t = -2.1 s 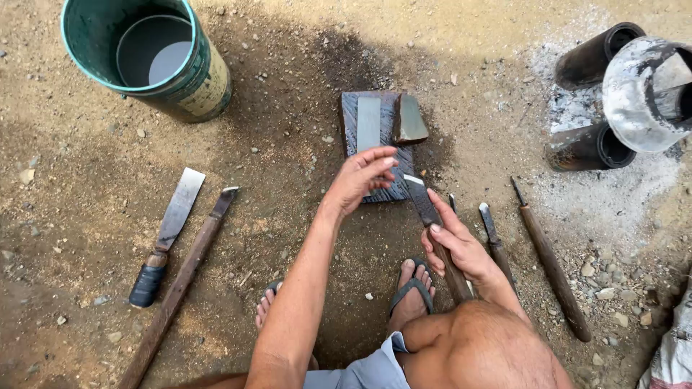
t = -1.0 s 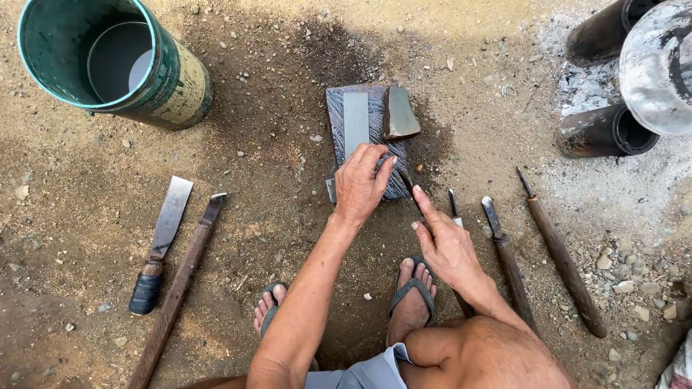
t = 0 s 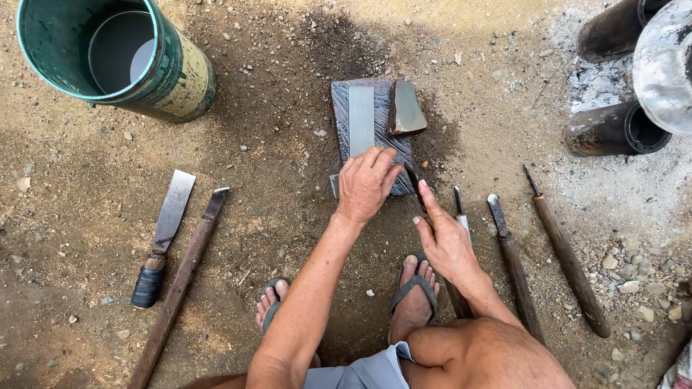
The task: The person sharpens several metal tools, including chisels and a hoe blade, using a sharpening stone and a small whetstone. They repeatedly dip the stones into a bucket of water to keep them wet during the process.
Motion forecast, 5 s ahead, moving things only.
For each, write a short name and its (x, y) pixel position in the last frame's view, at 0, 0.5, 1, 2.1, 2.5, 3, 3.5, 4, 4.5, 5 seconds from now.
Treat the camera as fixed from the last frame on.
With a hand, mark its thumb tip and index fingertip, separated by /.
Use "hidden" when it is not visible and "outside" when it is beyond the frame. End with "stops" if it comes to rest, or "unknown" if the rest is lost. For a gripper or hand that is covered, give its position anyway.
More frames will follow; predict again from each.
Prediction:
wooden-handled skew chisel: (446, 257) (440, 259) (431, 255) (418, 228) (429, 261) (421, 235) (430, 246) (439, 272) (434, 260) (443, 253)
left hand: (400, 169)/(393, 153) (397, 166)/(399, 160) (387, 166)/(385, 157) (352, 164)/(346, 145) (353, 164)/(348, 147) (352, 166)/(344, 141) (352, 163)/(340, 138) (350, 166)/(339, 139) (347, 166)/(335, 140) (381, 153)/(389, 149)
right hand: (417, 221)/(425, 182) (418, 219)/(421, 182) (410, 213)/(411, 178) (368, 143)/(369, 105) (377, 186)/(374, 151) (369, 156)/(366, 120) (377, 166)/(373, 128) (385, 204)/(375, 168) (375, 186)/(364, 151) (431, 220)/(420, 183)

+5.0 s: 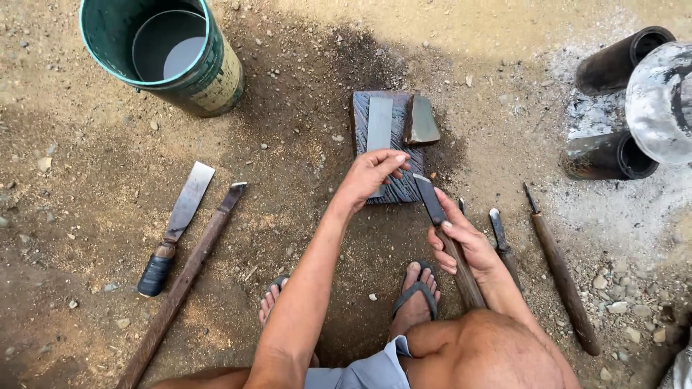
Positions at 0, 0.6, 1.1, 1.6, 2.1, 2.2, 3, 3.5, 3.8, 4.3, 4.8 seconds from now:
wooden-handled skew chisel: (455, 257) (463, 261) (463, 259) (458, 262) (456, 262) (455, 263) (450, 263) (450, 263) (449, 265) (452, 262) (457, 158)
left hand: (402, 159)/(408, 157) (427, 185)/(431, 171) (432, 180)/(433, 166) (414, 166)/(407, 159) (414, 169)/(407, 159) (413, 169)/(407, 158) (408, 169)/(402, 157) (405, 170)/(398, 156) (407, 172)/(400, 158) (406, 175)/(401, 163) (454, 203)/(440, 160)
right hand: (446, 224)/(436, 190) (460, 223)/(444, 194) (463, 220)/(448, 191) (432, 227)/(438, 191) (429, 227)/(434, 193) (427, 227)/(433, 194) (422, 226)/(428, 190) (421, 226)/(428, 191) (419, 228)/(426, 194) (428, 217)/(440, 181) (514, 92)/(502, 101)

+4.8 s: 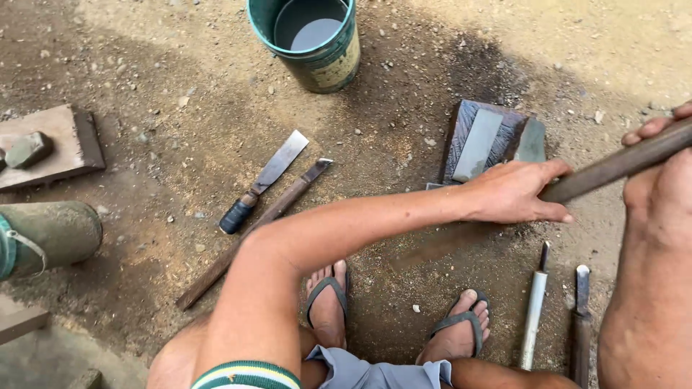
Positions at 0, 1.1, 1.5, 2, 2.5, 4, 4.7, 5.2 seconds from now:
wooden-handled skew chisel: (584, 182) (251, 170) (240, 178) stops
gouge with silver metal sleeve handle: (532, 324) (532, 324) (555, 333) (568, 323) (554, 357) (429, 232) (426, 242) (416, 237)
left hand: (570, 223)/(565, 176) (241, 190)/(234, 170) (257, 163)/(249, 143) (416, 210)/(431, 194) (419, 222)/(429, 209) (416, 228)/(418, 246) (419, 230)/(421, 258) (417, 224)/(422, 250)
right hand: outside/(671, 130) (506, 295)/(510, 285) (555, 295)/(560, 291) (564, 262)/(579, 258) (553, 273)/(560, 260) (600, 188)/(573, 189) (582, 210)/(587, 192) (552, 190)/(568, 172)

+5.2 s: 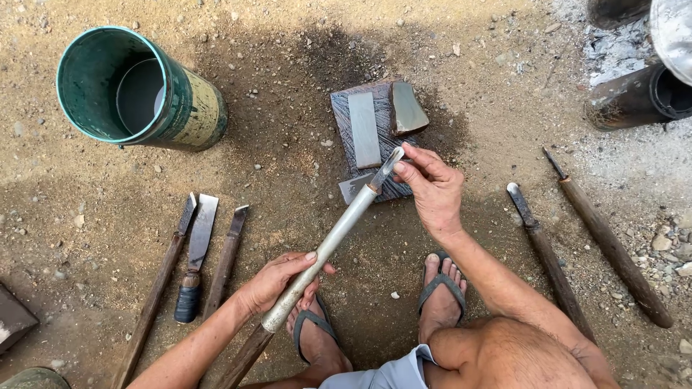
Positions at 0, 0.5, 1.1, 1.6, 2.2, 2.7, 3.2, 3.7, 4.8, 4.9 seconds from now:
gouge with silver metal sleeve handle: (310, 270) (314, 275) (294, 285) (324, 318) (332, 285) (362, 281) (364, 278) (362, 281) stops
wedge-shaped whetstone: (407, 109) (407, 109) (404, 117) (100, 108) (109, 59) (462, 178) (452, 182) (448, 185) (455, 175) (452, 180)
left hand: (312, 254)/(332, 273) (329, 265)/(331, 273) (300, 279)/(300, 288) (338, 309)/(342, 307) (344, 279)/(346, 286) (376, 262)/(380, 271) (380, 265)/(376, 279) (377, 265)/(371, 280) (378, 272)/(369, 282) (379, 272)/(372, 282)
right hand: (400, 168)/(404, 147) (414, 161)/(409, 154) (393, 111)/(400, 96) (127, 99)/(106, 88) (152, 59)/(117, 36) (461, 180)/(474, 161) (448, 185)/(467, 166) (447, 187)/(468, 167) (451, 181)/(467, 164) (448, 187)/(466, 168)

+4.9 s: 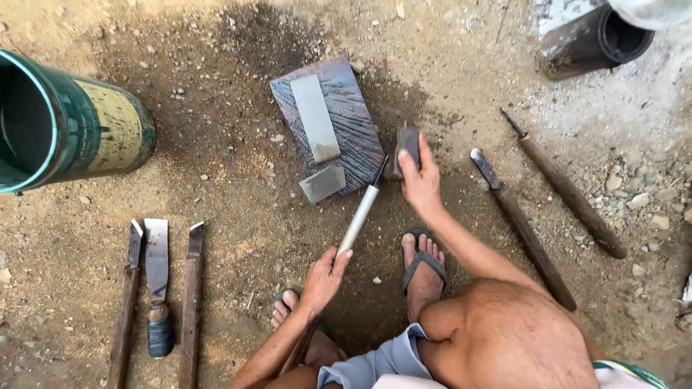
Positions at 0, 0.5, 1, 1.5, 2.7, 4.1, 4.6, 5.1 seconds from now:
wedge-shaped whetstone: (407, 149) (420, 141) (409, 149) (399, 161) (402, 162) (404, 143) (408, 160) (410, 141)
right hand: (403, 157)/(418, 133) (416, 147)/(433, 125) (406, 152)/(420, 133) (400, 161)/(416, 139) (403, 162)/(418, 140) (405, 149)/(415, 133) (407, 164)/(421, 141) (408, 150)/(419, 133)

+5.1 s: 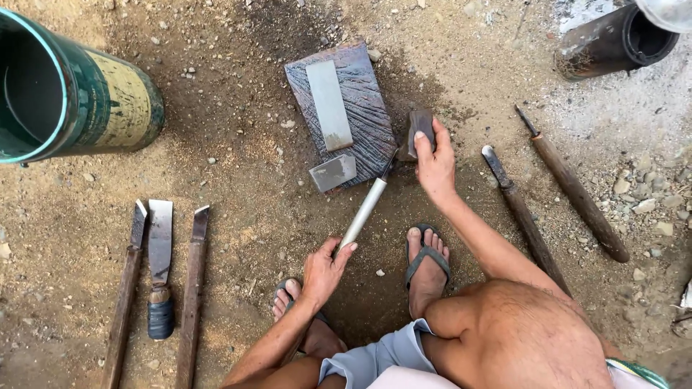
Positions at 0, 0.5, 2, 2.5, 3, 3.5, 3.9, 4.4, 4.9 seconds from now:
gouge with silver metal sleeve handle: (335, 257) (335, 258) (335, 259) (333, 260) (335, 256) (313, 251) (309, 237) (380, 160) (384, 114)
wedge-shaped whetstone: (419, 132) (408, 155) (430, 131) (410, 146) (418, 133) (395, 139) (384, 137) (385, 143) (385, 143)
left hand: (352, 246)/(344, 245) (353, 246)/(343, 246) (349, 247)/(342, 242) (351, 249)/(340, 245) (354, 247)/(342, 245) (318, 242)/(324, 245) (313, 234)/(317, 237) (386, 192)/(370, 168) (395, 180)/(360, 146)
right hand: (418, 141)/(429, 123) (409, 155)/(423, 136) (425, 138)/(438, 119) (413, 152)/(425, 134) (418, 137)/(427, 122) (388, 150)/(400, 128) (363, 169)/(367, 153) outside (396, 124)/(393, 103)

